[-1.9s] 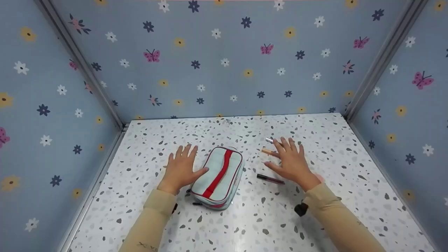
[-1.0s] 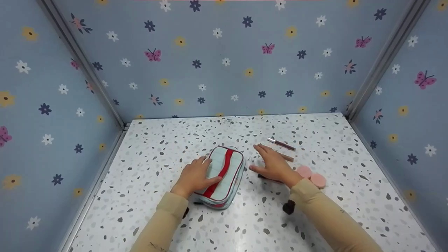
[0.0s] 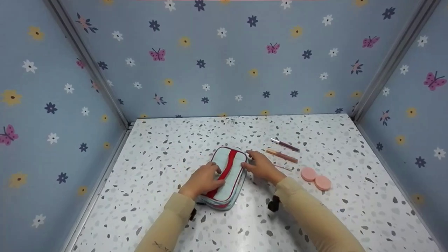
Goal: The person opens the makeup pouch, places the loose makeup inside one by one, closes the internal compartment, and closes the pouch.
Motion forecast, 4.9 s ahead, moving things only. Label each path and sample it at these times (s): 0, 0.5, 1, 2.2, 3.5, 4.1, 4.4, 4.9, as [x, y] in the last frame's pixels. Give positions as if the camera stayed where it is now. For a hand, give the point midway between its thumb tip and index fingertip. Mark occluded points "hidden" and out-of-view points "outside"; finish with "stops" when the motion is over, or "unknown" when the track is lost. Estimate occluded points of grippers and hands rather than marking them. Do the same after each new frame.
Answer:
light blue makeup pouch with red trim: [223, 178] [223, 178] [227, 178] [229, 176] [231, 176] [233, 175] stops
left hand: [218, 174] [217, 174] [218, 172] [200, 162] [196, 176] [196, 170] stops
right hand: [238, 154] [239, 156] [240, 157] [239, 164] [232, 167] [233, 167] [233, 170] [233, 166]

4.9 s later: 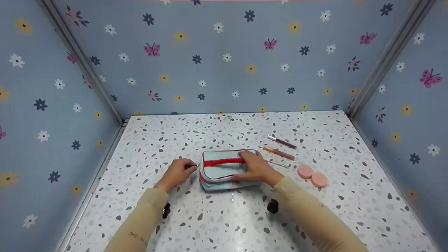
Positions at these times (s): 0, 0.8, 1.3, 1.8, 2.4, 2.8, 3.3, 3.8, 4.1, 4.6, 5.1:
left hand: [192, 165] [193, 173] [198, 183] [205, 185] [213, 186] [221, 184] [220, 185] [211, 171] [214, 168] stops
right hand: [230, 163] [231, 164] [230, 164] [230, 165] [230, 164] [229, 163] [230, 165] [232, 165] [234, 167] [232, 173] [229, 181]

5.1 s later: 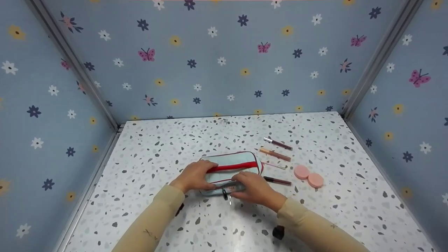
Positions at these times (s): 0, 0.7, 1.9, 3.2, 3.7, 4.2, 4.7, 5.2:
left hand: [212, 172] [211, 168] [212, 169] [211, 171] [210, 172] [208, 173] [212, 170] [228, 168]
right hand: [226, 184] [221, 186] [221, 184] [241, 180] [249, 177] [260, 175] stops

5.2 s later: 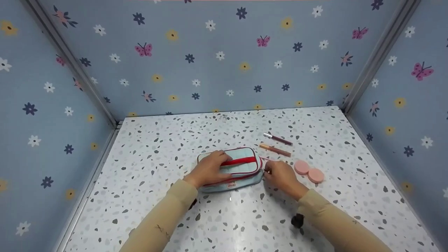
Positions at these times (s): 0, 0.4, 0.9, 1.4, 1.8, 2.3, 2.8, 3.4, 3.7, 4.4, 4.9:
left hand: [228, 164] [236, 169] [235, 171] [233, 171] [232, 173] [232, 174] [233, 176] [234, 179] [234, 176] [234, 167] [236, 174]
right hand: [260, 170] [260, 170] [260, 170] [260, 169] [261, 165] [259, 159] [257, 155] stops

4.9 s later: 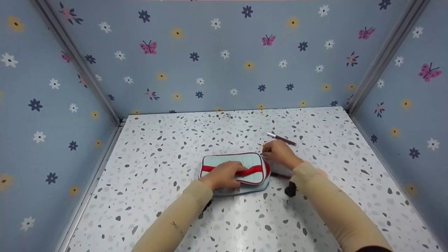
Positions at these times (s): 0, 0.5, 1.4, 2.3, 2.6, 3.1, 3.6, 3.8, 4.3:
left hand: [239, 173] [240, 175] [237, 173] [214, 173] [211, 173] [210, 173] [206, 172] [205, 171] [202, 163]
right hand: [258, 152] [249, 148] [250, 147] [252, 163] [252, 169] [252, 172] [252, 173] [252, 170] [247, 163]

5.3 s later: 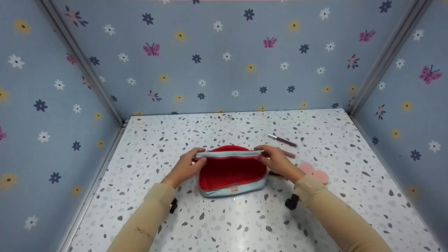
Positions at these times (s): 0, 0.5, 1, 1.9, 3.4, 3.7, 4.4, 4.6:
right hand: [251, 150] [250, 146] [251, 145] [249, 146] [264, 148] [268, 149] [274, 162] [276, 165]

